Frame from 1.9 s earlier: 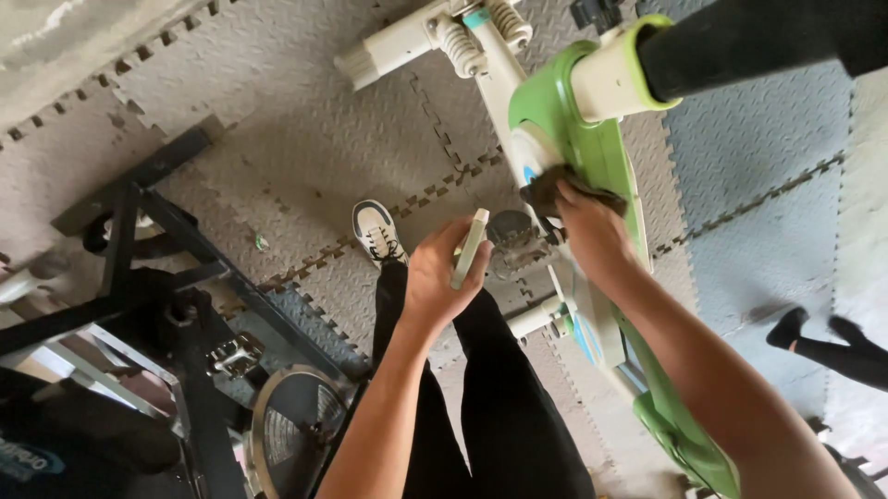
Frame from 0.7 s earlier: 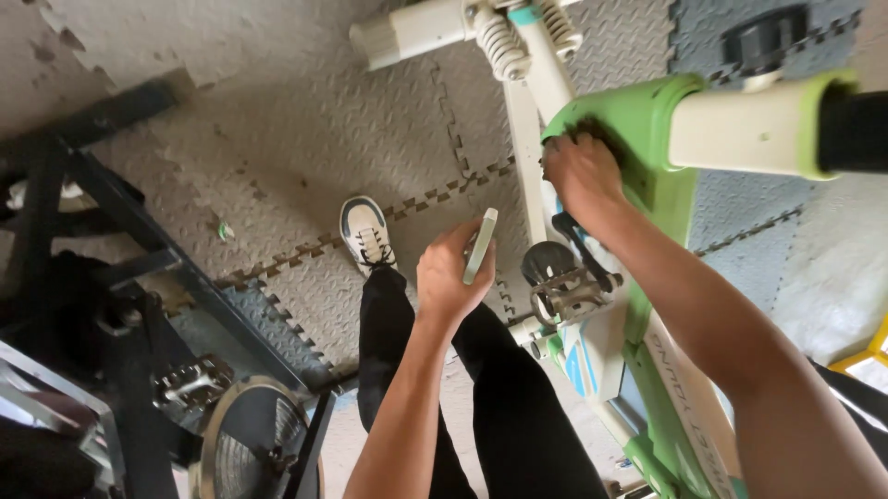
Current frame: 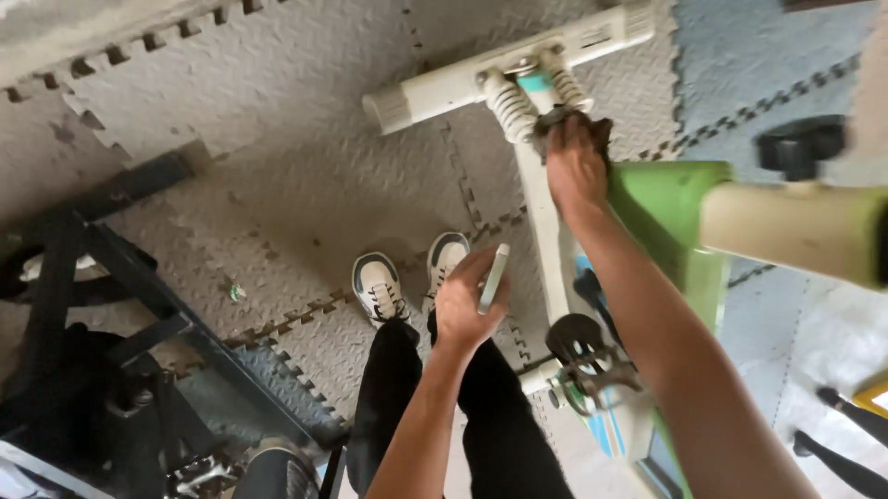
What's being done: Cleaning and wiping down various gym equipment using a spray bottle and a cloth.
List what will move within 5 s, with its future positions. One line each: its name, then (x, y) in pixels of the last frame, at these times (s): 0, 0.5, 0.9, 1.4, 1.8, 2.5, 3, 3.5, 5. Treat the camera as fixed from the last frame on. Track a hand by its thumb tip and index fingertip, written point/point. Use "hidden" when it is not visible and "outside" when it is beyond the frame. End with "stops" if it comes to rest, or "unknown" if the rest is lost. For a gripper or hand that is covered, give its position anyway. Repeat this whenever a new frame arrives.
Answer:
pale green spray bottle: (490, 283) (479, 232) (480, 236) (474, 239) (450, 227) (414, 221) (423, 219) (439, 219) (449, 235)
dark gray cleaning cloth: (572, 129) (571, 131) (573, 138) (574, 151) (477, 97) (444, 90) (483, 93) (518, 97) (561, 128)
left hand: (501, 276)/(497, 249) (490, 222)/(486, 200) (490, 229)/(483, 206) (484, 232)/(478, 208) (459, 217)/(445, 196) (421, 209)/(407, 193) (429, 206)/(418, 193) (446, 209)/(435, 194) (457, 226)/(444, 206)
right hand: (557, 155)/(555, 127) (549, 127)/(548, 96) (565, 149)/(575, 137) (556, 168)/(563, 156) (487, 107)/(479, 89) (451, 116)/(449, 93) (467, 122)/(463, 103) (492, 114)/(495, 86) (553, 141)/(548, 131)

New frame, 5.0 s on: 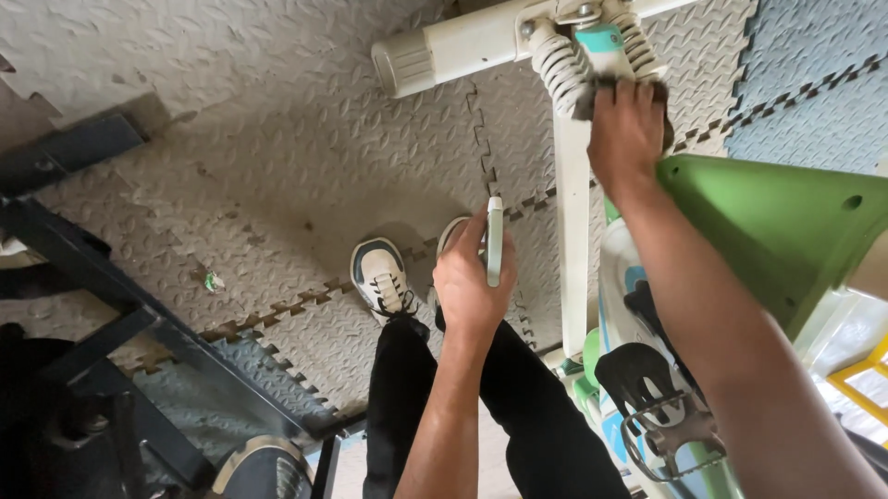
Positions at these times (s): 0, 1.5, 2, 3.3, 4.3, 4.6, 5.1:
pale green spray bottle: (493, 247) (534, 244) (524, 246) (530, 362) (570, 421) (596, 465) (626, 497)
dark gray cleaning cloth: (627, 101) (555, 143) (580, 184) (648, 184) (660, 208) (746, 305) (779, 383)
left hand: (505, 235)/(488, 207) (544, 245)/(542, 212) (537, 239)/(536, 211) (551, 351)/(538, 328) (587, 416)/(579, 378) (621, 462)/(608, 423) (682, 486)/(646, 450)
right hand: (614, 118)/(609, 104) (555, 155)/(574, 138) (552, 190)/(572, 188) (620, 233)/(627, 216) (630, 270)/(623, 260) (722, 370)/(703, 352) (787, 416)/(781, 391)

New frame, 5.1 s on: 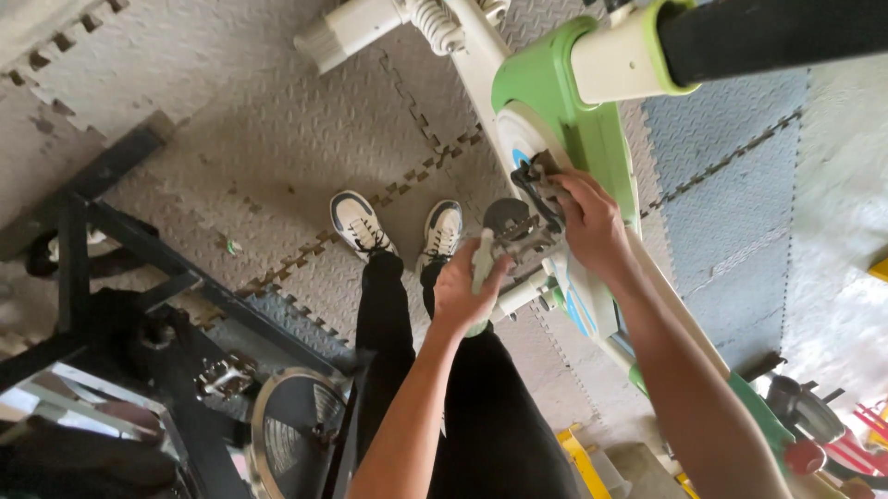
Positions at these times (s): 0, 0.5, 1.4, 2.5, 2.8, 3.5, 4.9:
pale green spray bottle: (480, 279) (485, 273) (467, 246) (469, 254) (466, 251) stops
dark gray cleaning cloth: (549, 176) (562, 185) (549, 222) (522, 237) (524, 208) (542, 222) (523, 219)
metal bike pedal with black toe cage: (518, 233) (521, 221) (509, 213) (516, 212) (510, 212) stops
left hand: (508, 259)/(495, 251) (518, 270)/(488, 219) (495, 214)/(473, 181) (512, 225)/(498, 202) (508, 219)/(494, 199) (507, 218)/(490, 197) (497, 208)/(482, 190)
right hand: (560, 197)/(553, 181) (565, 202)/(560, 189) (546, 232)/(556, 228) (513, 258)/(512, 247) (529, 222)/(522, 222) (506, 252)/(511, 241) (523, 239)/(522, 235)

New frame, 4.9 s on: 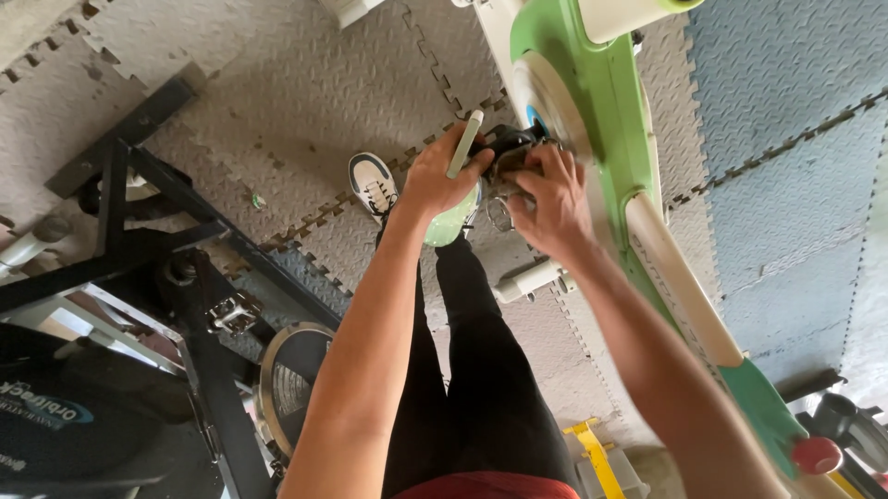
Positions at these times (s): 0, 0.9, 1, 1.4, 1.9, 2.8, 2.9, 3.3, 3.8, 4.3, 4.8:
dark gray cleaning cloth: (519, 169) (551, 152) (547, 151) (561, 130) (555, 116) (549, 148) (551, 132) (544, 147) (532, 162) (533, 181) (554, 169)
metal bike pedal with black toe cage: (508, 161) (504, 170) (505, 172) (511, 178) (514, 178) (514, 174) (514, 172) (509, 171) (507, 168) (510, 168) (515, 172)
left hand: (490, 154)/(477, 136) (489, 157)/(476, 137) (490, 156)/(476, 132) (490, 155)/(478, 135) (493, 156)/(477, 128) (490, 152)/(478, 134) (492, 153)/(479, 136) (490, 154)/(477, 133) (492, 154)/(479, 138) (498, 165)/(482, 145) (503, 174)/(480, 135)
right hand: (518, 191)/(517, 186) (516, 178)/(528, 175) (520, 180)/(527, 173) (559, 176)/(524, 167) (554, 134)/(529, 133) (552, 153)/(542, 160) (560, 140)/(544, 147) (547, 183)/(521, 168) (534, 178)/(524, 184) (527, 211)/(520, 184) (555, 192)/(544, 168)

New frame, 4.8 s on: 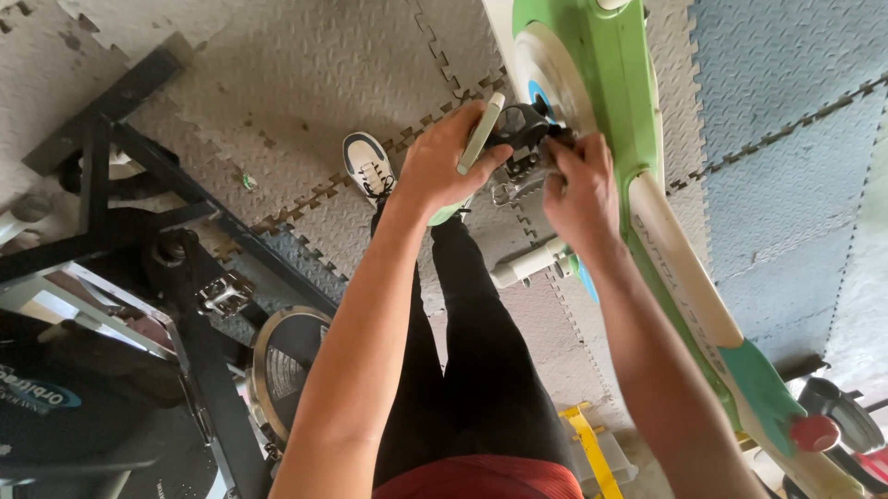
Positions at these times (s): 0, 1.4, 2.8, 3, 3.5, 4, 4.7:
pale green spray bottle: (466, 161) (483, 151) (475, 156) (474, 155) (479, 161) (468, 166) (457, 180)
dark gray cleaning cloth: (559, 150) (531, 184) (553, 207) (515, 177) (518, 179) (544, 173) (549, 206)
left hand: (508, 153)/(484, 113) (512, 149)/(488, 122) (510, 148)/(484, 112) (509, 150)/(480, 109) (512, 153)/(484, 111) (505, 136)/(483, 113) (498, 168)/(484, 105)
right hand: (560, 173)/(548, 148) (524, 206)/(528, 180) (548, 218)/(546, 195) (502, 210)/(498, 195) (510, 214)/(502, 189) (539, 201)/(533, 175) (549, 211)/(545, 192)

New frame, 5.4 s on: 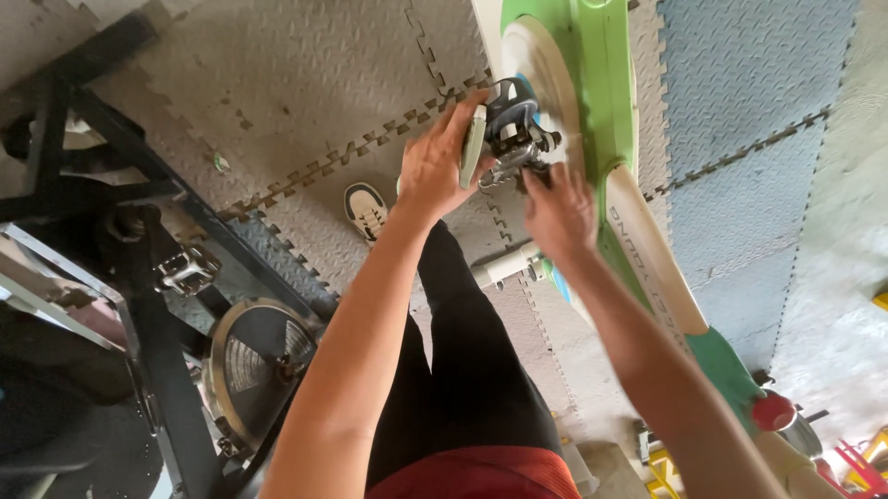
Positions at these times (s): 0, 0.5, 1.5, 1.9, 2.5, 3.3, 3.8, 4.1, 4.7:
pale green spray bottle: (469, 152) (471, 153) (473, 153) (457, 181) (457, 204) (459, 221) (464, 201) (463, 209) (470, 221)
dark gray cleaning cloth: (541, 177) (493, 216) (481, 226) (559, 184) (501, 170) (566, 189) (556, 234) (580, 191) (562, 188)
metal bike pedal with black toe cage: (511, 130) (514, 129) (513, 130) (512, 168) (518, 159) (519, 179) (523, 177) (523, 179) (533, 181)
left hand: (493, 164)/(486, 92) (499, 163)/(482, 88) (491, 147)/(488, 92) (478, 168)/(470, 133) (480, 178)/(480, 158) (491, 176)/(472, 153) (493, 175)/(479, 158) (490, 168)/(482, 160) (489, 163)/(484, 163)
right hand: (533, 198)/(526, 171) (501, 208)/(507, 184) (499, 208)/(487, 195) (557, 197)/(565, 172) (514, 194)/(512, 160) (575, 187)/(564, 172) (551, 221)/(532, 210) (589, 198)/(580, 171) (572, 178)/(564, 161)

